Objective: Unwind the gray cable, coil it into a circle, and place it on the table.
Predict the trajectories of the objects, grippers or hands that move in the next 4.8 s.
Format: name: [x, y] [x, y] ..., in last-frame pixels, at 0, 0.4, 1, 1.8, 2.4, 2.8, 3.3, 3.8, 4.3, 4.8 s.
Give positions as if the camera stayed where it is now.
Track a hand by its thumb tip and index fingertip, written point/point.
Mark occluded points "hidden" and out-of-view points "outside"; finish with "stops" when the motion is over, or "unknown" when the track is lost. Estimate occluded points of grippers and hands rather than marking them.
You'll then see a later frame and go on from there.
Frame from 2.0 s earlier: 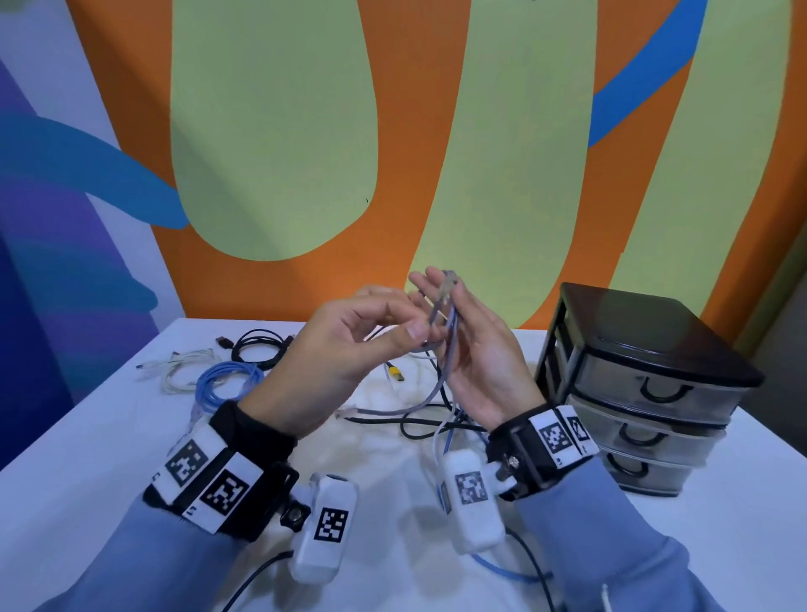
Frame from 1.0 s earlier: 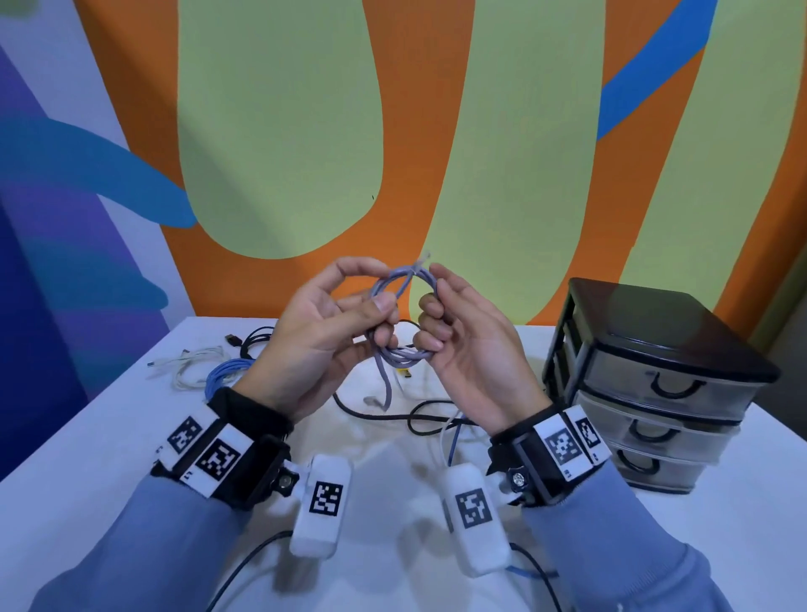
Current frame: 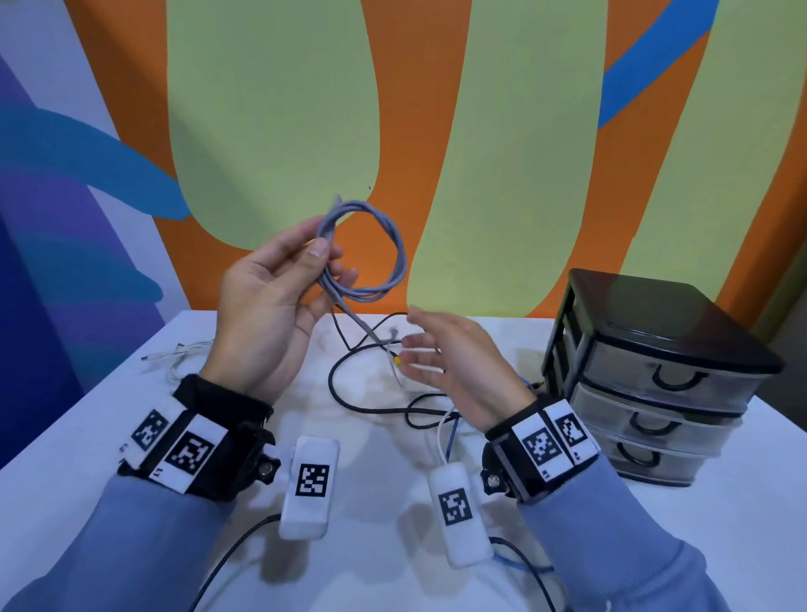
gray network cable: [362, 252] [377, 277] [401, 298] [410, 297] [375, 293] [368, 317] [388, 327] [407, 324] [416, 326] [414, 320]
left hand: [324, 252]/[328, 229] [342, 270]/[337, 257] [375, 284]/[371, 267] [375, 287]/[380, 272] [347, 288]/[349, 273] [336, 274]/[354, 298] [364, 277]/[380, 295] [387, 297]/[390, 293] [400, 305]/[399, 302] [391, 304]/[397, 292]
right hand: [411, 311]/[407, 322] [439, 292]/[424, 287] [427, 299]/[435, 284] [461, 294]/[466, 280] [413, 293]/[418, 266] [404, 309]/[388, 283] [408, 306]/[438, 286] [418, 315]/[405, 291] [439, 307]/[424, 290] [446, 294]/[439, 282]

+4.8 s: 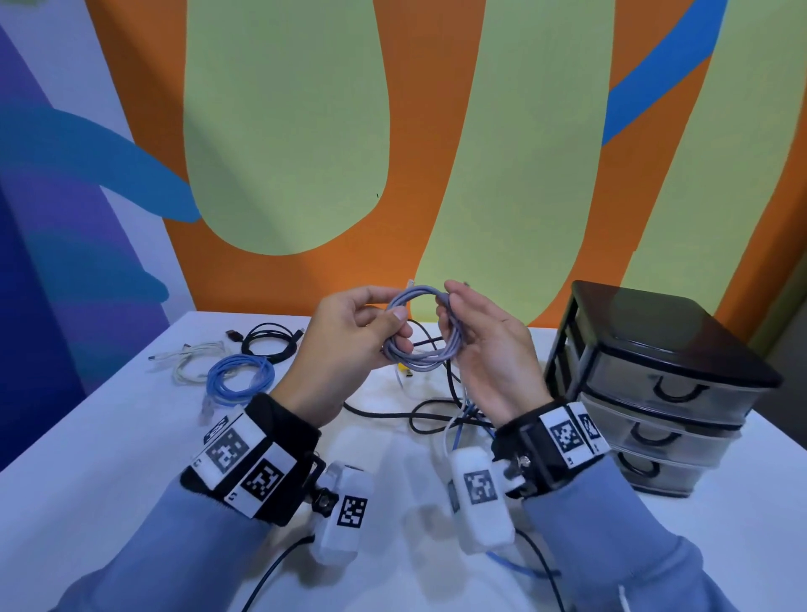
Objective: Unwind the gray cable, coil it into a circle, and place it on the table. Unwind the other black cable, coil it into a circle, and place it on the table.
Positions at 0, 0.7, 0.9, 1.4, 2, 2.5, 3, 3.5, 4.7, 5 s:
gray network cable: [422, 327] [324, 318] [219, 324] [159, 414] [147, 396] stops
thick black braided USB cable: [391, 415] [391, 415] [391, 415] [388, 399] [447, 309] [459, 207] [421, 160] [366, 273] [435, 167] [446, 181]
left hand: [400, 311]/[405, 299] [309, 286]/[306, 277] [225, 290]/[209, 287] [117, 414]/[101, 419] [438, 327]/[433, 307] [398, 145]/[399, 166] [340, 67]/[338, 97] [339, 162]/[315, 195] [395, 152]/[399, 171] [413, 231]/[415, 252]
right hand: [453, 303]/[446, 290] [400, 343]/[407, 330] [401, 429]/[405, 391] [412, 387]/[426, 399] [437, 307]/[439, 315] [470, 285]/[462, 310] [438, 324]/[436, 323] [492, 283]/[479, 323] [472, 193]/[449, 210] [481, 179]/[448, 176]

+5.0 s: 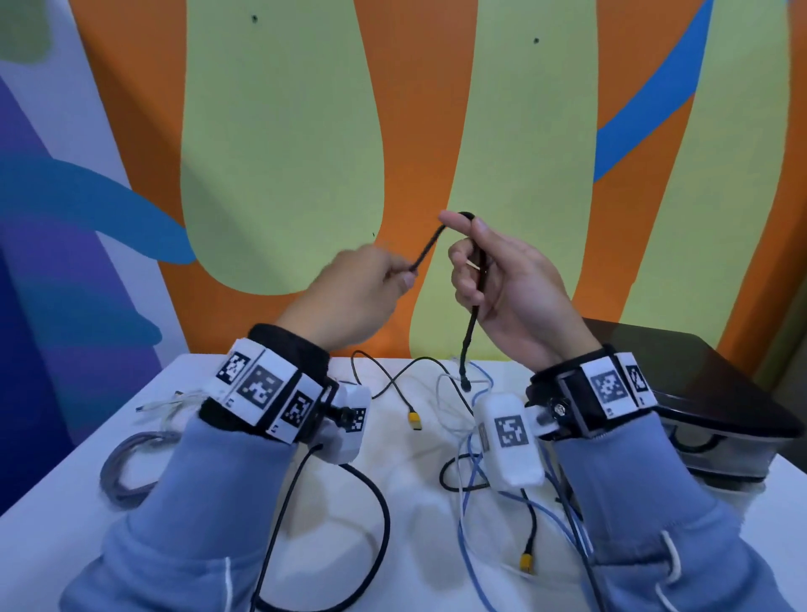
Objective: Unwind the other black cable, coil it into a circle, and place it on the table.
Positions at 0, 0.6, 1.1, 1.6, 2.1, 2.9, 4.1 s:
thick black braided USB cable: [441, 233] [463, 296] [442, 271] [502, 260] [444, 283] [467, 271] [487, 263]
left hand: [409, 275]/[412, 296] [468, 325]/[439, 348] [397, 202]/[379, 234] [490, 310]/[476, 341] [405, 219]/[399, 231] [453, 273]/[454, 214] [426, 252]/[444, 245]
right hand: [476, 225]/[443, 221] [452, 244]/[419, 255] [451, 238]/[430, 281] [506, 215]/[482, 208] [456, 239]/[456, 279] [484, 220]/[478, 251] [514, 212]/[511, 251]

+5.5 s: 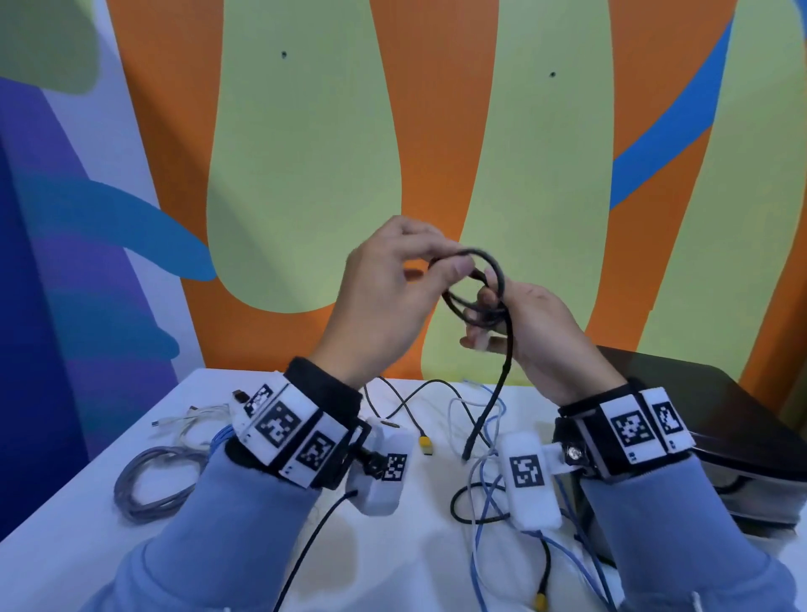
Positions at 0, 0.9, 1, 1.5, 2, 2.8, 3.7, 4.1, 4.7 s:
thick black braided USB cable: [474, 289] [514, 284] [520, 281] [472, 285] [449, 276] [433, 290] [421, 273] [404, 257] [443, 277]
left hand: [459, 259]/[464, 257] [455, 252]/[468, 263] [499, 276]/[508, 288] [496, 295]/[465, 260] [459, 285]/[436, 263] [407, 273]/[402, 298] [388, 225]/[413, 229] [358, 220]/[381, 219] [406, 206]/[446, 230]
right hand: [488, 265]/[483, 302] [539, 257]/[506, 255] [529, 251]/[493, 253] [480, 252]/[442, 257] [505, 235]/[469, 265] [467, 258]/[458, 290] [470, 283]/[461, 271] [469, 264]/[450, 268] [448, 303]/[426, 289]

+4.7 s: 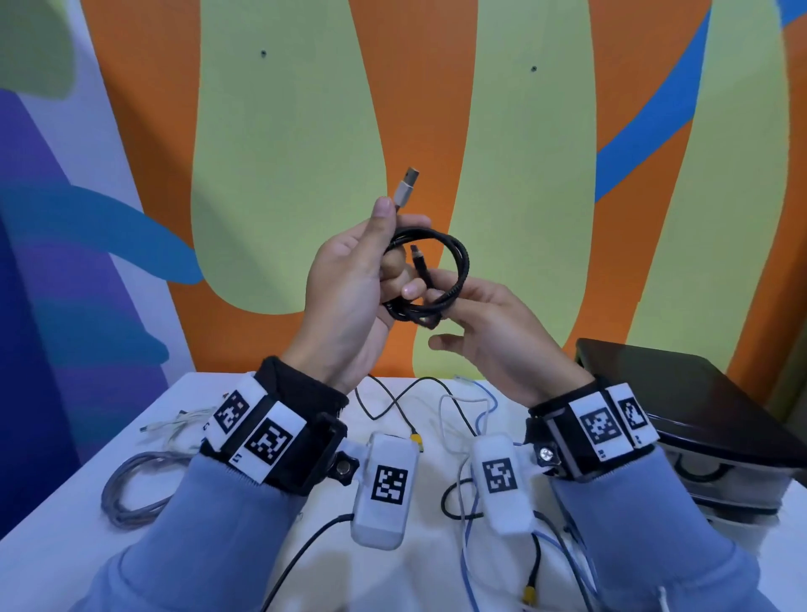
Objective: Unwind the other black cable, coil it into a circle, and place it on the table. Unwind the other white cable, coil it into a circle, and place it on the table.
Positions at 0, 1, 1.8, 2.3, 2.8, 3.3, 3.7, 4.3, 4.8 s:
thick black braided USB cable: [424, 274] [420, 294] [257, 475] [240, 528] stops
white USB cable: [462, 486] [462, 486] [481, 474] [488, 470] [489, 379] [406, 351] [399, 357] [430, 349] [465, 360]
left hand: [384, 204]/[426, 227] [415, 267]/[420, 273] [273, 434]/[261, 427] [308, 453]/[305, 435] [457, 344]/[469, 352] [319, 291]/[327, 276] [313, 318]/[326, 302] [391, 334]/[393, 335] [426, 362]/[437, 367]
right hand: [432, 300]/[409, 287] [476, 253]/[469, 271] [419, 480]/[421, 450] [464, 438]/[463, 415] [482, 373]/[478, 373] [463, 396]/[472, 432] [466, 393]/[459, 411] [475, 370]/[473, 399] [496, 352]/[477, 374]

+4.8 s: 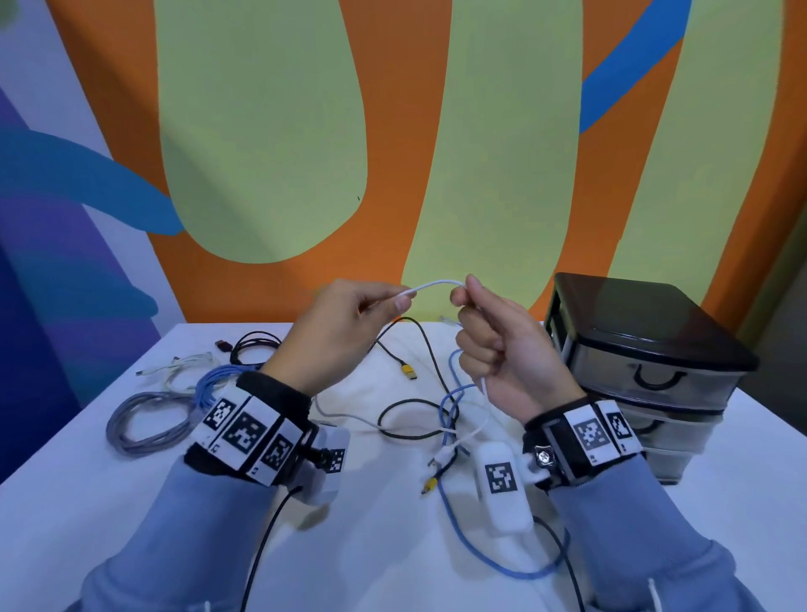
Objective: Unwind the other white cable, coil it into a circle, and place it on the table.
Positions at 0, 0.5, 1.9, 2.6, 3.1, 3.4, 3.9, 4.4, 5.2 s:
white USB cable: [439, 283] [481, 347] [458, 325] [430, 340] [445, 326] [441, 327] [455, 312] [469, 310] [454, 323]
left hand: [405, 293]/[417, 299] [494, 372]/[451, 393] [465, 353]/[455, 373] [415, 308]/[431, 310] [446, 337]/[447, 302] [444, 328]/[445, 285] [424, 306]/[434, 301] [419, 312]/[422, 306] [466, 344]/[460, 330]
right hand: [471, 280]/[452, 299] [480, 283]/[454, 275] [460, 299]/[435, 299] [448, 303]/[455, 334] [469, 288]/[468, 317] [463, 290]/[441, 309] [492, 286]/[475, 306] [505, 277]/[487, 291] [477, 286]/[469, 331]

